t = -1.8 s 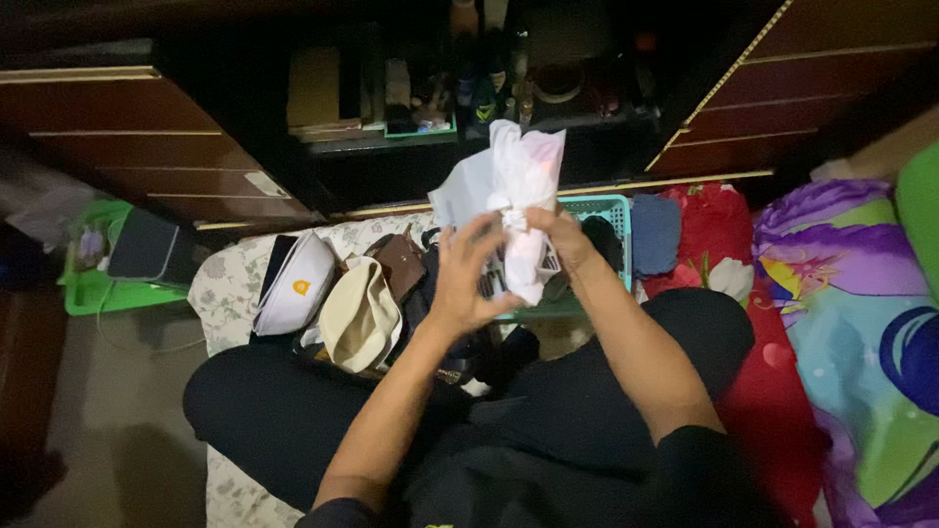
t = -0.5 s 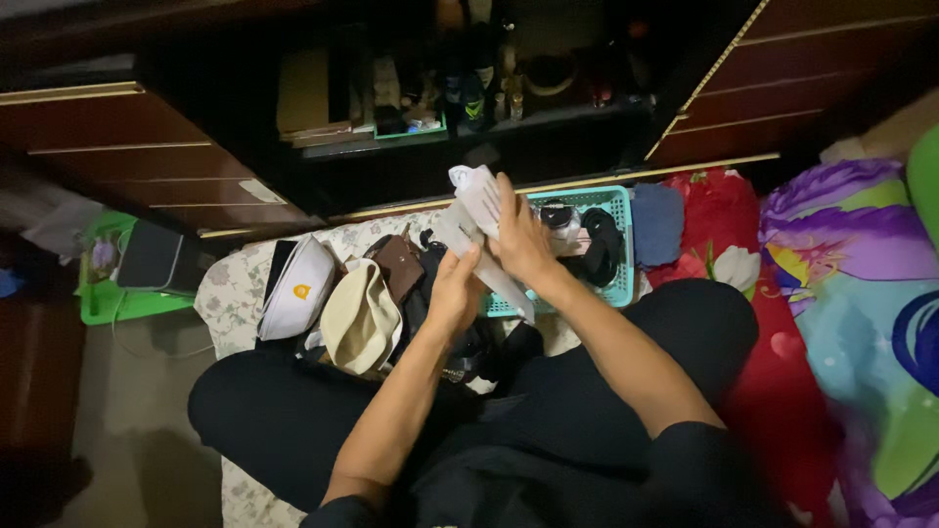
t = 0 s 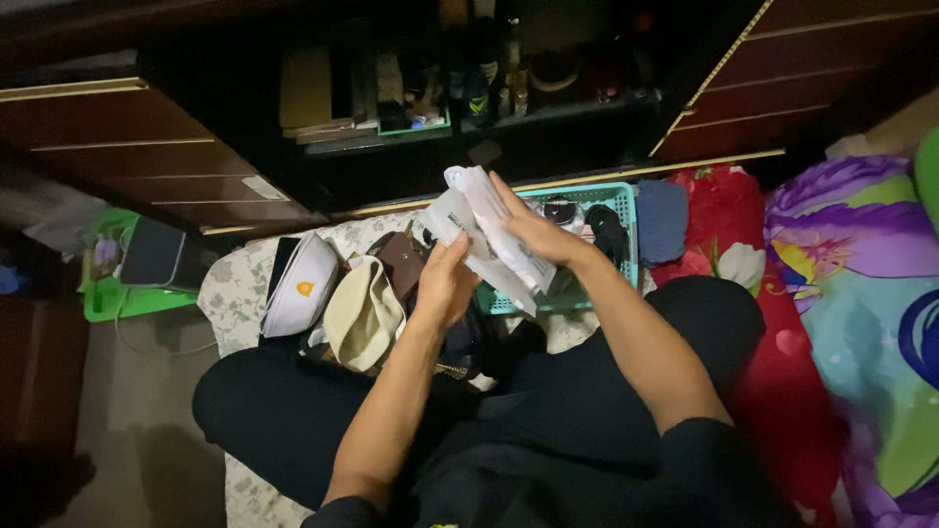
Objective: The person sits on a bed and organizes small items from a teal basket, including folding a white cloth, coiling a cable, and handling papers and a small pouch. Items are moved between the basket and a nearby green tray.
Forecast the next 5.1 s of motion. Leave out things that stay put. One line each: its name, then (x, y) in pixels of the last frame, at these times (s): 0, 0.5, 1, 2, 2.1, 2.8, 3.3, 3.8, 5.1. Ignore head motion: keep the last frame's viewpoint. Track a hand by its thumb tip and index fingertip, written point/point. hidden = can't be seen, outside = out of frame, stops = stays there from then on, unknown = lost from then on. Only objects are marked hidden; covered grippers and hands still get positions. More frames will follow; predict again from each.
white printed plastic bag: (487, 238) (487, 233) (456, 217) (495, 295) (500, 297) (500, 231) (533, 192) (543, 169) (563, 128)
left hand: (460, 237)/(474, 224) (466, 244)/(477, 232) (465, 247)/(468, 237) (486, 234)/(501, 236) (483, 232)/(501, 238) (469, 202)/(483, 197) (510, 181)/(528, 190) (517, 179)/(531, 181) (500, 184)/(506, 179)
right hand: (502, 228)/(495, 171) (484, 236)/(501, 199) (475, 244)/(484, 193) (483, 236)/(470, 208) (477, 235)/(475, 217) (488, 252)/(509, 206) (526, 235)/(543, 194) (537, 219)/(553, 184) (568, 156)/(574, 153)

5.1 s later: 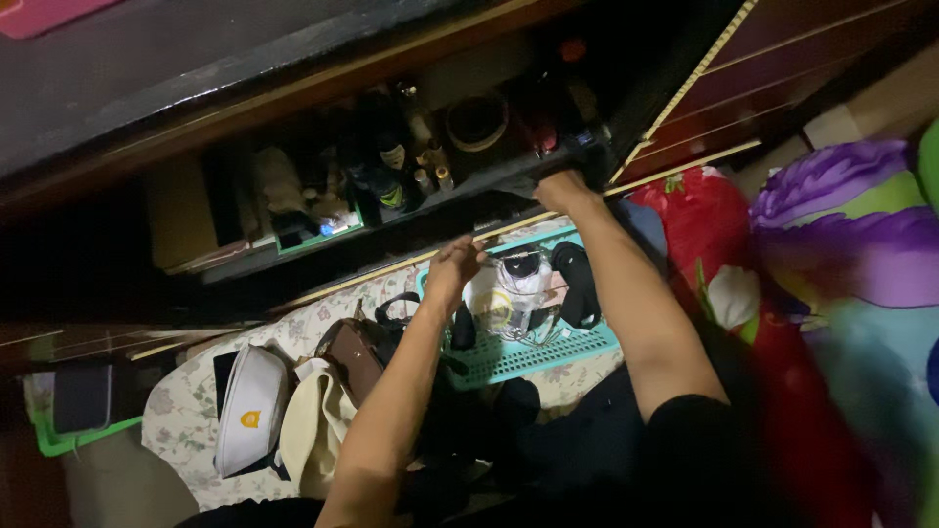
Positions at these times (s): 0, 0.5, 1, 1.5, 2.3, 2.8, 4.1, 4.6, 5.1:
white printed plastic bag: (522, 186) (507, 218) (502, 228) (497, 228) (533, 217) stops
stack of white papers: (491, 287) (491, 287) (491, 287) (491, 287) (491, 287) (491, 287) (470, 294) (473, 290) (479, 295)
left hand: (463, 249)/(469, 240) (434, 252)/(441, 242) (429, 257)/(439, 249) (435, 256)/(442, 248) (425, 271)/(434, 266) (421, 298)/(428, 292) (419, 306)/(427, 300) (438, 300)/(418, 279) (477, 315)/(465, 279)
right hand: (537, 195)/(544, 188) (540, 210)/(549, 205) (513, 216)/(528, 210) (494, 231)/(504, 230) (518, 209)/(516, 207) (478, 291)/(482, 253) (483, 279)/(482, 268) (490, 270)/(496, 255) (498, 287)/(508, 253)

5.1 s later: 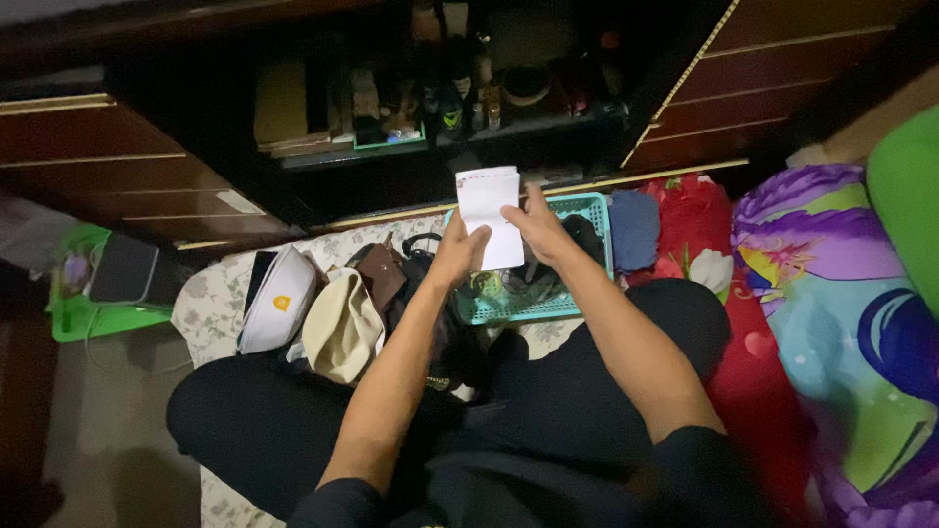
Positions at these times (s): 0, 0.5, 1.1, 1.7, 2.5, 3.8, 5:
stack of white papers: (490, 216) (489, 216) (480, 236) (470, 239) (553, 128) (534, 41) (526, 46)
left hand: (487, 228)/(480, 201) (470, 216)/(485, 214) (439, 198)/(468, 204) (440, 184)/(458, 201) (508, 136)/(520, 158) (514, 63)/(514, 56) (520, 82)/(516, 65)
right hand: (507, 210)/(518, 187) (507, 198)/(505, 206) (490, 205)/(477, 224) (486, 207)/(463, 244) (590, 143)/(588, 136) (570, 32)/(568, 24) (551, 45)/(552, 40)

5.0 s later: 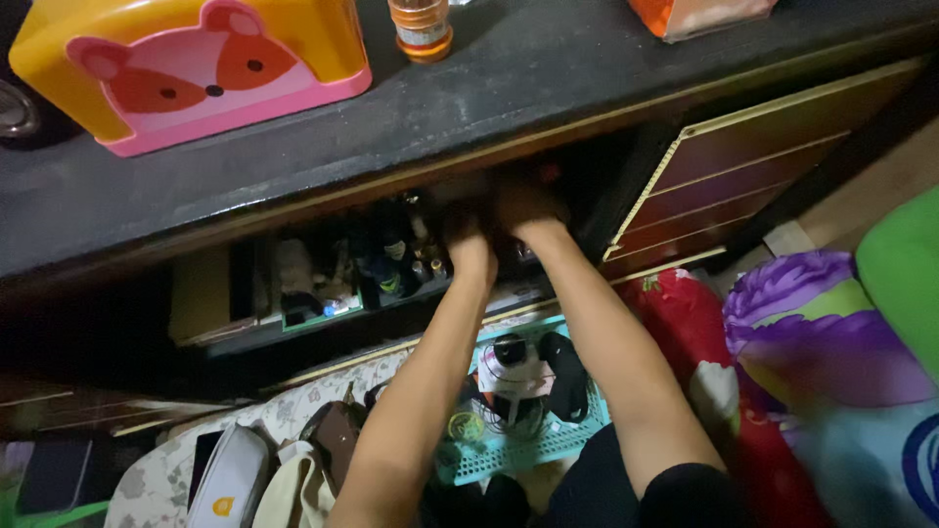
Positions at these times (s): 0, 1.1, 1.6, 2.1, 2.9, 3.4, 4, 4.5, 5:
thin brown cable: (514, 403) (502, 383) (497, 402) (489, 419) (465, 370) (492, 393) (482, 395) (498, 396) (505, 400)
left hand: (471, 215)/(465, 198) (450, 359)/(457, 347) (432, 390)/(439, 381) (468, 391)/(468, 383) (378, 372)/(398, 368) (448, 398)/(457, 387) (432, 386)/(441, 405) (451, 387)/(456, 396) (454, 400)/(464, 374)
right hand: (493, 193)/(496, 182) (553, 350)/(549, 338) (504, 398)/(503, 392) (476, 402)/(477, 398) (504, 399)/(500, 383) (500, 392)/(500, 390) (518, 383)/(515, 376) (499, 384)/(500, 381) (510, 368)/(507, 369)

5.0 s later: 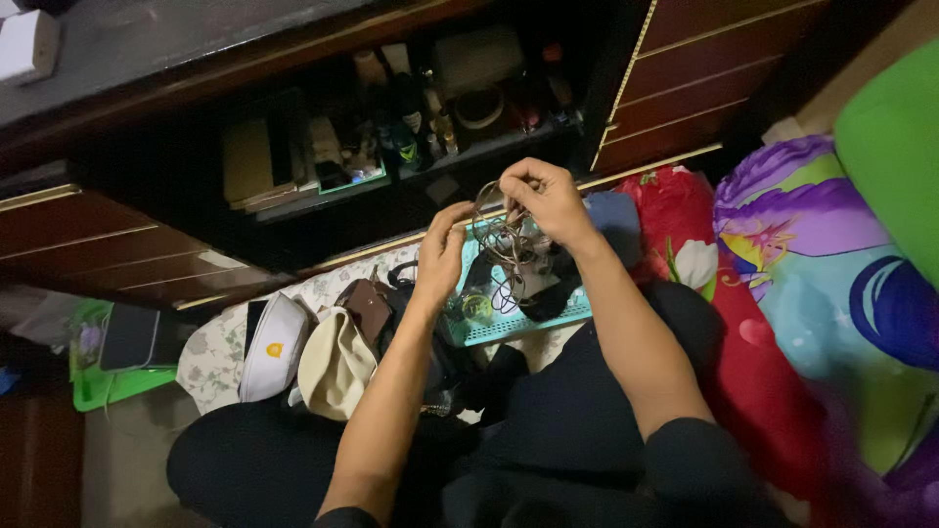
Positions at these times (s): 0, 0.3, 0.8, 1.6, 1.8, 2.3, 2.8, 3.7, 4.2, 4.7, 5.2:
thin brown cable: (503, 227) (500, 220) (472, 209) (464, 197) (457, 199) (409, 154) (450, 162) (460, 178) (502, 179) (527, 148) (476, 216)
left hand: (462, 224)/(469, 206) (481, 218)/(480, 220) (440, 191)/(444, 200) (396, 190)/(413, 211) (380, 194)/(404, 205) (392, 172)/(407, 162) (452, 179)/(473, 164) (427, 173)/(438, 147) (460, 202)/(462, 192) (414, 202)/(424, 211) (458, 193)/(477, 188)
right hand: (506, 183)/(503, 187) (498, 188)/(493, 174) (495, 189)/(491, 167) (556, 151)/(549, 151) (624, 124)/(616, 130) (569, 158)/(570, 155) (469, 217)/(471, 200) (534, 171)/(528, 150) (541, 151)/(536, 150) (665, 113)/(654, 101) (516, 181)/(535, 113)

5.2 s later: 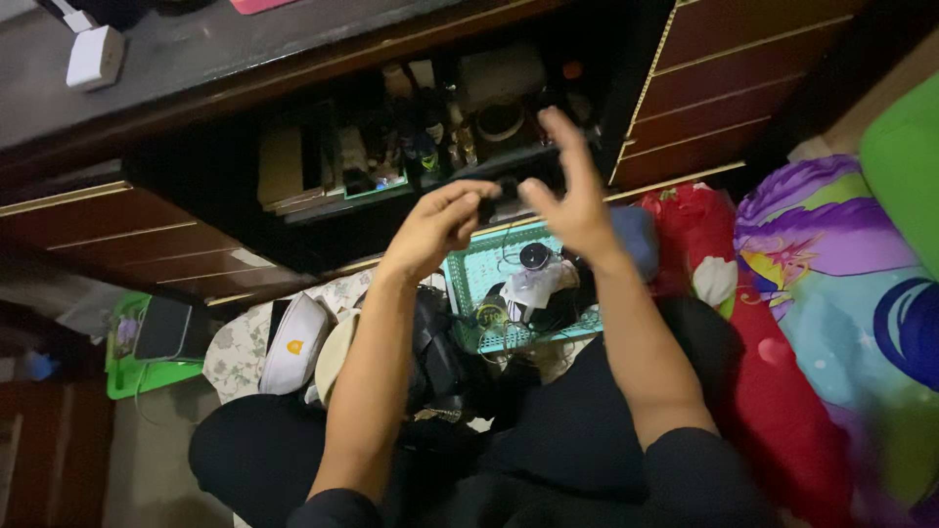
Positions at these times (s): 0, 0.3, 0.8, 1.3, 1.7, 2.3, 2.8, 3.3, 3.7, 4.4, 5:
thin brown cable: (491, 220) (492, 174) (442, 131) (472, 220) (495, 217) (469, 167) (450, 181) (470, 209) (499, 230) (474, 204) (430, 191)
left hand: (475, 197)/(493, 193) (443, 183)/(462, 194) (346, 147)/(363, 118) (447, 177)/(466, 169) (484, 200)/(513, 209) (415, 178)/(451, 144) (404, 158)/(422, 126) (476, 189)/(487, 152) (495, 229)/(530, 232) (429, 194)/(463, 165) (376, 174)/(393, 141)
right hand: (531, 187)/(551, 121) (523, 171)/(519, 171) (547, 167)/(551, 158) (508, 214)/(509, 209) (519, 185)/(521, 185) (531, 191)/(525, 182) (514, 218)/(513, 214) (492, 239)/(488, 217) (511, 211)/(518, 197) (506, 214)/(501, 212) (516, 214)/(516, 209)

